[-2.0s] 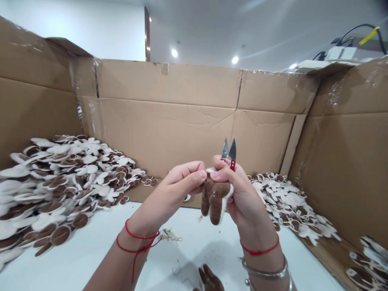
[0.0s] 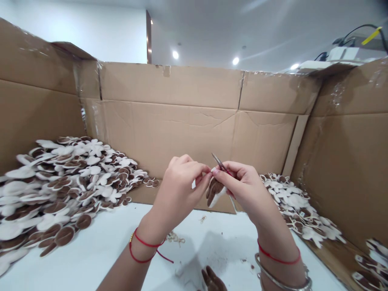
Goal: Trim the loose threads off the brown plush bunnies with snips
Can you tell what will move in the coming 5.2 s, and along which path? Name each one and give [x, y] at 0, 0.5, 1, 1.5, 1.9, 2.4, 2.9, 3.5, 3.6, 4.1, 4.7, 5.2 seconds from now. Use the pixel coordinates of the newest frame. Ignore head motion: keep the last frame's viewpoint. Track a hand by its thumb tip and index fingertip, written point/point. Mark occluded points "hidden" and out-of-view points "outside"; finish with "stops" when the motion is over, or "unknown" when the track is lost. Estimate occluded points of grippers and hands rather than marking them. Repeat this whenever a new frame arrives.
red-handled thread snips: [222, 167] [222, 170] [222, 168] [218, 173] [217, 172] [219, 177] [215, 179] [218, 175] [219, 175] [216, 177] stops
brown plush bunny: [215, 188] [215, 189] [214, 189] [213, 194] [211, 194] [212, 197] [213, 199] [212, 196] [213, 195] [213, 197] [207, 197] [212, 200]
left hand: [211, 172]/[210, 181] [208, 173]/[204, 185] [208, 173]/[206, 179] [210, 173]/[206, 184] [209, 175]/[207, 185] [206, 177]/[204, 188] [206, 180]/[201, 192] [209, 175]/[211, 185] [211, 175]/[212, 187] [205, 176]/[201, 189] [199, 174]/[195, 189] [202, 180]/[199, 193]
right hand: [211, 168]/[211, 180] [210, 171]/[212, 184] [209, 170]/[212, 181] [206, 177]/[208, 191] [208, 174]/[209, 190] [210, 178]/[213, 192] [213, 185]/[211, 196] [210, 179]/[210, 192] [211, 178]/[212, 192] [209, 180]/[210, 194] [210, 182]/[210, 192] [209, 183]/[210, 194]

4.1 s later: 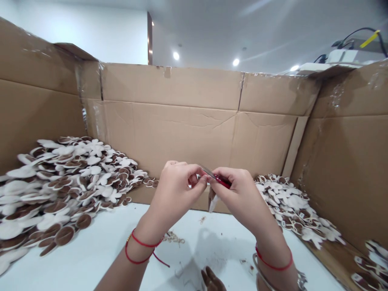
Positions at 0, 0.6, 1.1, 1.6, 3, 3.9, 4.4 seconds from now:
left hand: [204, 176]/[201, 189] [199, 175]/[195, 189] [202, 180]/[199, 193] [203, 182]/[197, 194] [200, 180]/[195, 192] [211, 175]/[211, 183] [202, 188]/[206, 194]
right hand: [209, 180]/[209, 195] [210, 182]/[210, 192] [208, 183]/[210, 194] [211, 185]/[212, 196] [209, 184]/[207, 192] [212, 181]/[211, 193] [216, 191]/[211, 199]

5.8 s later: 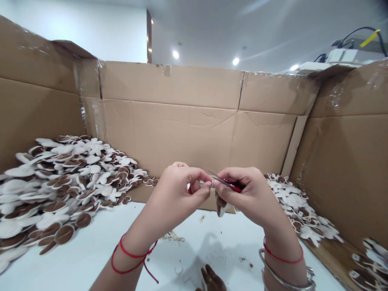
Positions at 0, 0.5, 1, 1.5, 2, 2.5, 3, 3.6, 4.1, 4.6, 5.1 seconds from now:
red-handled thread snips: [226, 183] [221, 178] [224, 179] [219, 182] [224, 181] [231, 179] [215, 182] [215, 182] [221, 181] [219, 181] [225, 179]
brown plush bunny: [221, 202] [216, 198] [218, 198] [215, 200] [213, 196] [219, 194] [212, 198] [212, 197] [213, 198] [211, 197] [212, 194]
left hand: [209, 183]/[210, 194] [207, 176]/[206, 188] [212, 178]/[210, 188] [204, 178]/[208, 186] [209, 173]/[209, 182] [209, 170]/[209, 181] [204, 177]/[197, 193] [213, 178]/[201, 189] [210, 172]/[203, 192] [213, 172]/[204, 191] [202, 177]/[197, 191]
right hand: [219, 190]/[215, 197] [214, 186]/[211, 192] [217, 186]/[213, 192] [213, 186]/[209, 192] [212, 182]/[211, 191] [218, 183]/[215, 187] [214, 186]/[211, 192] [212, 185]/[210, 192] [215, 186]/[210, 192] [212, 185]/[208, 190] [212, 186]/[207, 189]

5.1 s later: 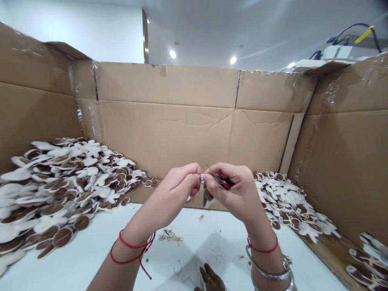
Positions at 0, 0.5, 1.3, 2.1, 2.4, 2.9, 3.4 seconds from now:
left hand: [198, 177]/[192, 191] [206, 172]/[198, 192] [206, 173]/[200, 193] [205, 177]/[203, 186] [203, 178]/[204, 183] [199, 178]/[197, 186] [200, 174]/[198, 183]

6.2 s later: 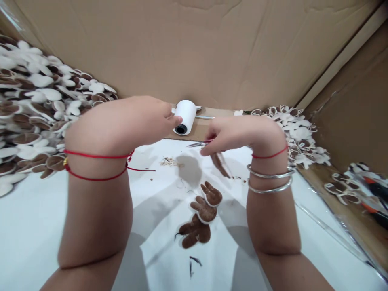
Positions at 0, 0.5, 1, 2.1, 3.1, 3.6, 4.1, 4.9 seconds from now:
red-handled thread snips: [200, 144] [241, 122] hidden [292, 62] [253, 64] [245, 73] [240, 76] [236, 65]
brown plush bunny with bow and tag: hidden hidden hidden [211, 59] [203, 43] [206, 53] [210, 52] [217, 72]
right hand: [203, 156]/[225, 153] [238, 131]/[247, 135] [246, 139]/[248, 138] [241, 72]/[231, 51] [210, 67]/[223, 88] [203, 99]/[205, 93] [203, 89]/[203, 94] [192, 71]/[232, 100]

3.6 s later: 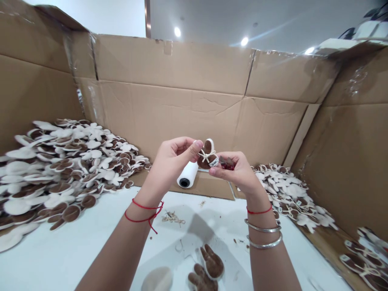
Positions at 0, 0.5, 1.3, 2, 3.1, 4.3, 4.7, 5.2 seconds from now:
red-handled thread snips: [227, 162] [225, 163] [222, 159] [232, 151] [233, 150] [240, 150] [242, 151] [228, 159]
brown plush bunny with bow and tag: [207, 154] [209, 154] [213, 159] [210, 160] [212, 163] [219, 164] [220, 166] [223, 188]
left hand: [208, 142]/[205, 153] [210, 144]/[202, 140] [209, 162]/[204, 171] [209, 150]/[204, 168] [211, 150]/[200, 168] [214, 155]/[201, 172] [212, 153]/[194, 171] [215, 178]/[218, 198]
right hand: [206, 175]/[207, 169] [206, 170]/[206, 169] [201, 164]/[223, 172] [207, 156]/[221, 182] [218, 156]/[234, 181] [218, 157]/[233, 185] [221, 157]/[238, 189] [210, 166]/[221, 185]

